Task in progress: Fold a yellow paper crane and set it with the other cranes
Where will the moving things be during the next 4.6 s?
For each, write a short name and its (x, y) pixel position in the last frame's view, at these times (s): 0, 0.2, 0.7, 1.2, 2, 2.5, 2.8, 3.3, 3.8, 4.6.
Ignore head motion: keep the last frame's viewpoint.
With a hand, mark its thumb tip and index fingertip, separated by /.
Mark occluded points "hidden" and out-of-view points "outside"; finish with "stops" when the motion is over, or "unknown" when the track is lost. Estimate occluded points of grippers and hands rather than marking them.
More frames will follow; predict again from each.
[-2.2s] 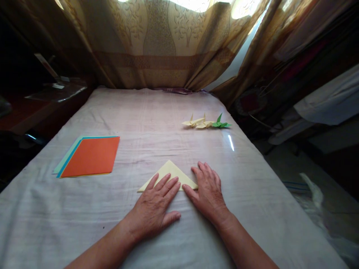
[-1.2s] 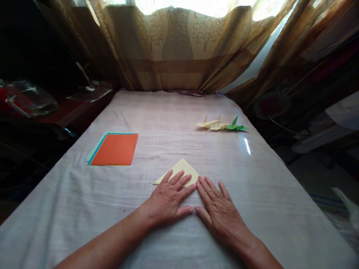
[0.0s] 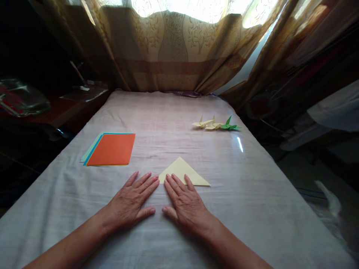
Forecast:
pale yellow paper sheet: (180, 173) (180, 173) (180, 173) (181, 173) (178, 173) (175, 174) (174, 178) (175, 173) (174, 169) (174, 169)
left hand: (154, 211)/(161, 183) (152, 212)/(159, 183) (155, 189)/(156, 180) (165, 173)/(166, 172) (163, 187)/(175, 183) (161, 183)/(165, 184) (163, 192)/(169, 182) (162, 176)/(163, 178) (183, 203)/(187, 180) (183, 205)/(186, 175)
right hand: (163, 209)/(163, 183) (182, 206)/(182, 182) (199, 188)/(196, 175) (198, 179)/(196, 173) (196, 189)/(187, 184) (198, 185)/(191, 184) (195, 185)/(187, 182) (193, 180)/(187, 180) (190, 174)/(189, 180) (191, 172)/(193, 179)

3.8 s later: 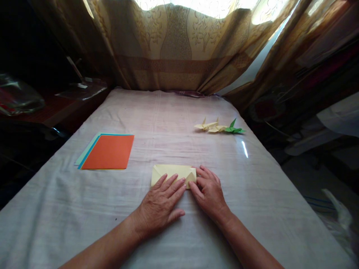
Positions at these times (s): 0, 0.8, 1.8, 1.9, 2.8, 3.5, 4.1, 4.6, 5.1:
right hand: (191, 181)/(190, 187) (192, 179)/(194, 186) (193, 178)/(195, 175) (193, 179)/(194, 169) (188, 184)/(185, 171) (192, 198)/(187, 183) (192, 202)/(187, 187) (187, 204)/(185, 185) (193, 205)/(190, 186)

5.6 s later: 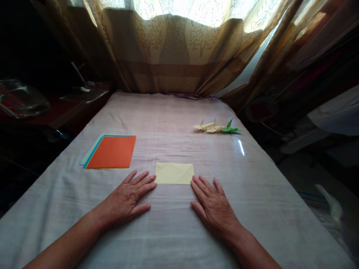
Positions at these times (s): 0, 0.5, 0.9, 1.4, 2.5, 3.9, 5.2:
pale yellow paper sheet: (174, 173) (175, 173) (177, 179) (179, 178) (182, 180) (181, 176) (181, 174)
left hand: (149, 206)/(157, 186) (159, 169)/(158, 164) (162, 179)/(165, 180) (170, 203)/(171, 173) (166, 190)/(170, 190) (189, 216)/(193, 187) (188, 214)/(192, 187)
right hand: (194, 200)/(190, 183) (194, 199)/(190, 182) (193, 185)/(189, 172) (198, 185)/(187, 183) (204, 190)/(199, 190) (201, 177)/(200, 166) (194, 198)/(189, 184)

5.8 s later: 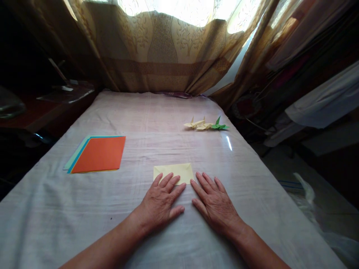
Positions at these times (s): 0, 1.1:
left hand: (185, 210)/(186, 187) (149, 193)/(150, 178)

